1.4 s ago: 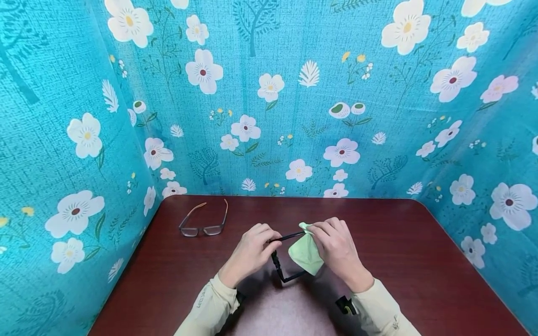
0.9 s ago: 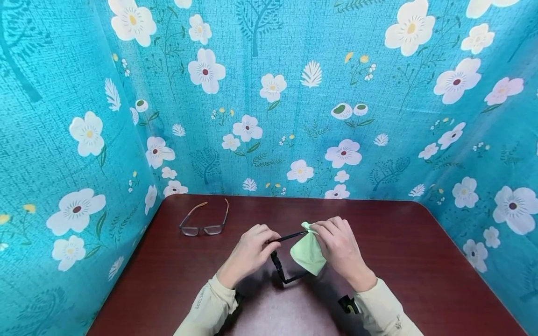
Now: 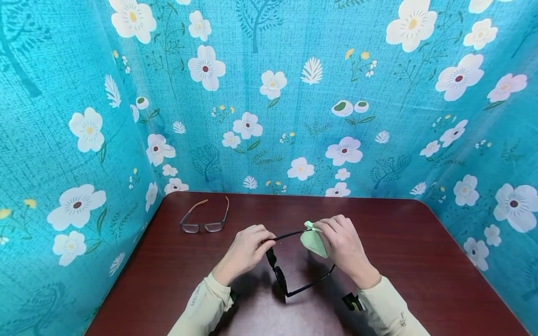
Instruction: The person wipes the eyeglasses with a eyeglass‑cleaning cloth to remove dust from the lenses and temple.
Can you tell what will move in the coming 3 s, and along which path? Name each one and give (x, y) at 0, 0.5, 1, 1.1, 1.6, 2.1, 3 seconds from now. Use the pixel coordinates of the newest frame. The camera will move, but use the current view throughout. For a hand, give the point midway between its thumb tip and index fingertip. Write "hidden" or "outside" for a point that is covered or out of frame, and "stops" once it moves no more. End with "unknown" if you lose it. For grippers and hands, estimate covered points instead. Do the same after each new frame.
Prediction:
black sunglasses: (281, 268) (281, 268) (278, 268) (277, 268) (271, 265) (264, 256) (269, 234)
light green cleaning cloth: (314, 242) (320, 244) (320, 246) (319, 246) (320, 242) (340, 240) (357, 263)
left hand: (281, 243) (280, 243) (278, 244) (277, 244) (269, 242) (253, 234) (250, 226)
right hand: (320, 228) (324, 228) (325, 230) (326, 230) (329, 227) (351, 225) (363, 251)

